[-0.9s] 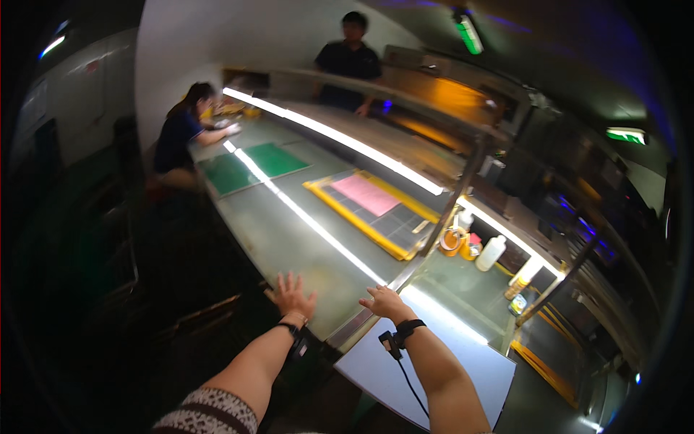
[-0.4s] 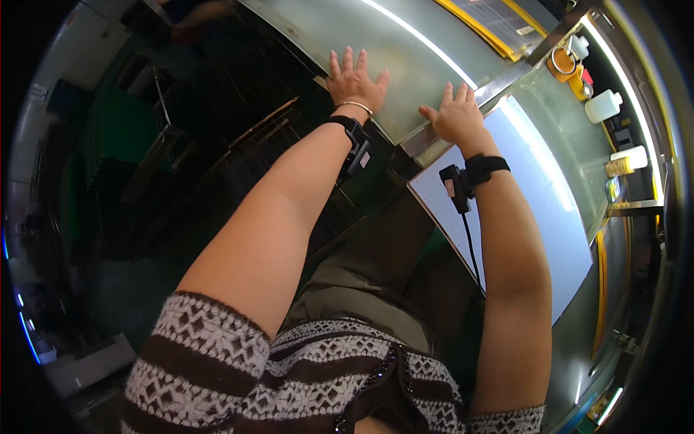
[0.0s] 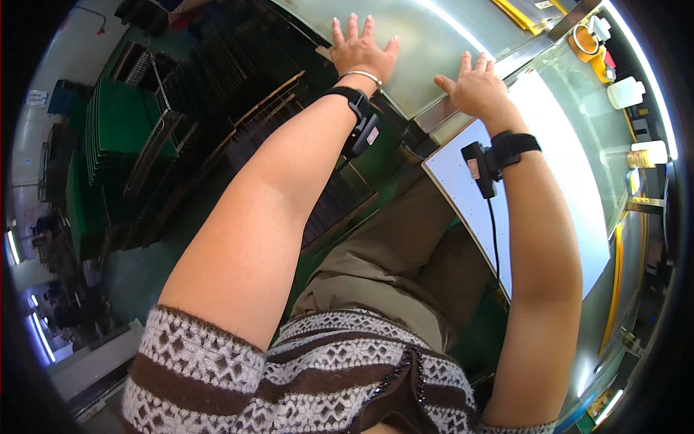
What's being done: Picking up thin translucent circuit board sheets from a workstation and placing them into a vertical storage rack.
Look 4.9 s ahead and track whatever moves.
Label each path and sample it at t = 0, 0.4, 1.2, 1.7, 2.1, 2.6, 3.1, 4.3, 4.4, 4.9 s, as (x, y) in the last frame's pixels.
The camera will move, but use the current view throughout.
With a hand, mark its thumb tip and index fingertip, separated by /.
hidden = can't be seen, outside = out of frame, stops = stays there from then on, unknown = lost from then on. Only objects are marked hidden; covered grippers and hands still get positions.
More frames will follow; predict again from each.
translucent purple circuit board sheets: (309, 179) (309, 179) (309, 179) (243, 165) (245, 167) (251, 169) (238, 167) stops
left hand: (395, 42)/(367, 17) (391, 41)/(366, 17) (343, 200)/(339, 194) (340, 195)/(329, 189) (336, 198)/(318, 192) (335, 197)/(324, 195) (331, 206)/(322, 196) (318, 208)/(306, 206) stops
right hand: (439, 77)/(470, 53) (441, 75)/(471, 52) (454, 80)/(478, 56) (460, 79)/(480, 54) (461, 79)/(481, 54) (465, 79)/(483, 55) stops

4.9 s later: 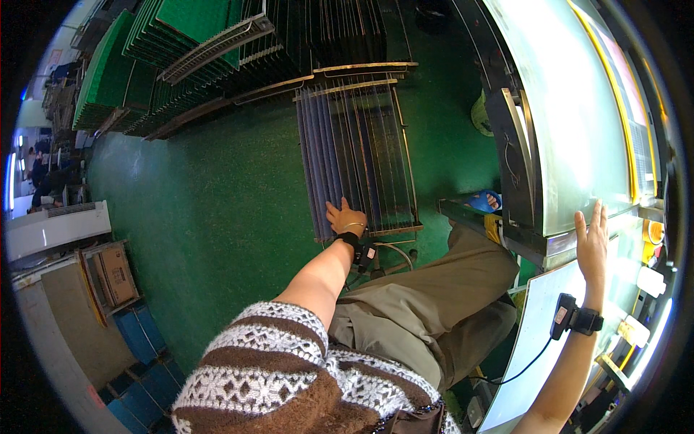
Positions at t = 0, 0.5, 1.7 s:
left hand: (356, 213)/(343, 199) (356, 211)/(341, 193) (326, 206)/(323, 201)

